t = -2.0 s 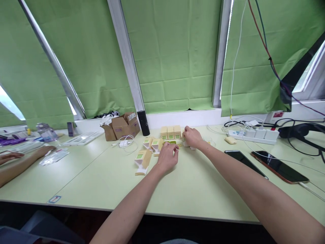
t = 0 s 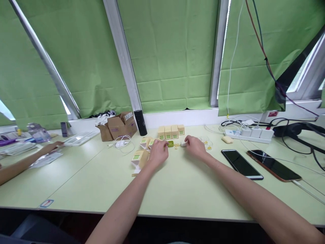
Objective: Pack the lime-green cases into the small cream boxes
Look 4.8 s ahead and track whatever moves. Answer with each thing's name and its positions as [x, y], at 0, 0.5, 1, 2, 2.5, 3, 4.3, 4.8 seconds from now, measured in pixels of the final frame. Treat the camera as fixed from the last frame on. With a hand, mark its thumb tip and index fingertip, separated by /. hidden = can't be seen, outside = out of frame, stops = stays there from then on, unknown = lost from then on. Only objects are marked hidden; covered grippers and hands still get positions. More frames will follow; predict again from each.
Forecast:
lime-green case: hidden [164, 149] [164, 149] [184, 155] [185, 152] [185, 151] stops
left hand: [165, 147]/[170, 146] [161, 147]/[163, 144] [161, 151]/[162, 151] [180, 158]/[184, 154] [182, 158]/[183, 149] [182, 157]/[182, 146] [179, 152]/[180, 155] [179, 153]/[180, 155]
right hand: [189, 144]/[186, 142] [188, 165]/[184, 163] [185, 162]/[183, 163] [186, 159]/[184, 151] [187, 158]/[187, 148] stops

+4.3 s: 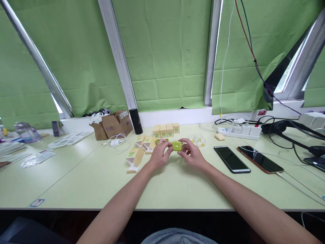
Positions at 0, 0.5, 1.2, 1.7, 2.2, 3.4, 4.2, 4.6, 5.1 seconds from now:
lime-green case: [177, 146] [178, 145] [178, 148] [164, 138] [166, 139] [172, 143] [173, 144] [173, 144] [176, 147]
small yellow plastic pin: [171, 144] [171, 144] [171, 144] [171, 144] [171, 144] [181, 143] [184, 142] [182, 142] [180, 145]
left hand: [172, 147]/[173, 150] [172, 149]/[173, 151] [175, 152]/[181, 145] [166, 142]/[162, 135] [168, 143]/[164, 135] [172, 147]/[170, 139] [173, 148]/[172, 140] [174, 149]/[172, 140] [177, 152]/[175, 143]
right hand: [178, 153]/[178, 143] [179, 151]/[179, 143] [177, 150]/[177, 146] [178, 158]/[175, 157] [170, 151]/[171, 152] [183, 142]/[181, 142] [186, 138]/[185, 143] [183, 142]/[183, 141] [183, 146]/[181, 145]

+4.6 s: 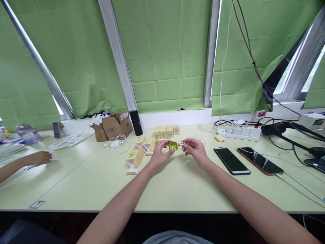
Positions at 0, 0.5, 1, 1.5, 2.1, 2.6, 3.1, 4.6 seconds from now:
small yellow plastic pin: [182, 144] [180, 146] [179, 149] [179, 150] [179, 151] [179, 150] [178, 150] [174, 147]
left hand: [174, 151]/[172, 142] [176, 154]/[175, 144] [178, 155]/[177, 145] [179, 156]/[178, 146] [179, 156]/[178, 146] [179, 156]/[179, 146] [179, 156]/[177, 145] [174, 149]/[174, 151]
right hand: [182, 144]/[183, 143] [183, 148]/[181, 147] [183, 149]/[178, 149] [182, 149]/[178, 151] [182, 150]/[179, 153] [182, 151]/[177, 152] [182, 154]/[175, 144] [181, 153]/[178, 145]

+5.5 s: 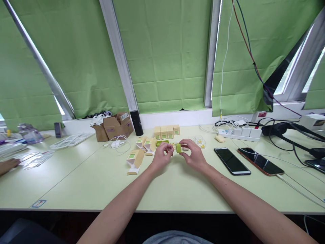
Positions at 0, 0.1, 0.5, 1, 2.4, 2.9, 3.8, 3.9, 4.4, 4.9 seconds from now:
small yellow plastic pin: [174, 146] [174, 146] [173, 144] [179, 148] hidden hidden [178, 151] [178, 151] [178, 149] hidden
left hand: [174, 149]/[173, 151] [173, 149]/[172, 151] [168, 147]/[169, 146] [176, 153]/[177, 143] [175, 152]/[176, 144] [175, 152]/[176, 144] [176, 151]/[176, 143] [176, 151]/[176, 143] [173, 149]/[175, 143] [176, 153]/[179, 142]
right hand: [182, 152]/[179, 145] [182, 152]/[179, 144] [184, 152]/[180, 143] [182, 152]/[177, 143] [182, 151]/[175, 149] [182, 151]/[175, 150] [182, 151]/[175, 146] [182, 151]/[176, 145] [183, 147]/[180, 145] [183, 146]/[180, 147]

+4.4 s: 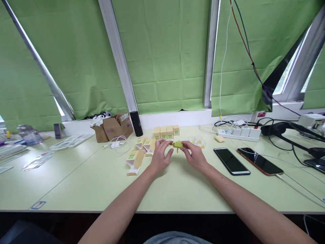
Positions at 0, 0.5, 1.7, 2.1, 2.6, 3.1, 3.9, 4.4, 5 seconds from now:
lime-green case: [178, 144] [178, 148] [170, 143] [170, 144] [170, 143] [170, 144] [171, 145] [173, 146] [174, 148]
small yellow plastic pin: [177, 150] hidden [165, 145] [164, 145] [164, 145] [164, 145] [165, 146] hidden hidden
left hand: [173, 150]/[174, 143] [175, 153]/[179, 143] [171, 148]/[169, 139] [172, 149]/[169, 140] [171, 149]/[168, 140] [171, 150]/[168, 140] [171, 151]/[169, 141] [172, 152]/[171, 142] [174, 154]/[174, 144]
right hand: [182, 148]/[180, 145] [182, 147]/[179, 148] [187, 148]/[184, 143] [188, 148]/[186, 147] [185, 141]/[184, 143] [184, 144]/[183, 143] [181, 149]/[181, 145] [179, 149]/[179, 145] [177, 148]/[177, 148]

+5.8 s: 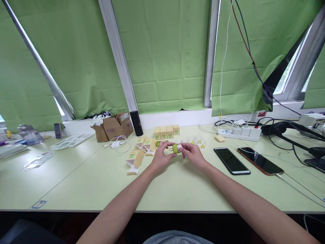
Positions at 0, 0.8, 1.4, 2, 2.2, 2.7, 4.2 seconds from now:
left hand: [176, 154]/[175, 145] [176, 154]/[175, 145] [179, 151]/[177, 140] [177, 150]/[176, 140] [178, 151]/[177, 140] [177, 151]/[177, 140] [178, 148]/[174, 141]

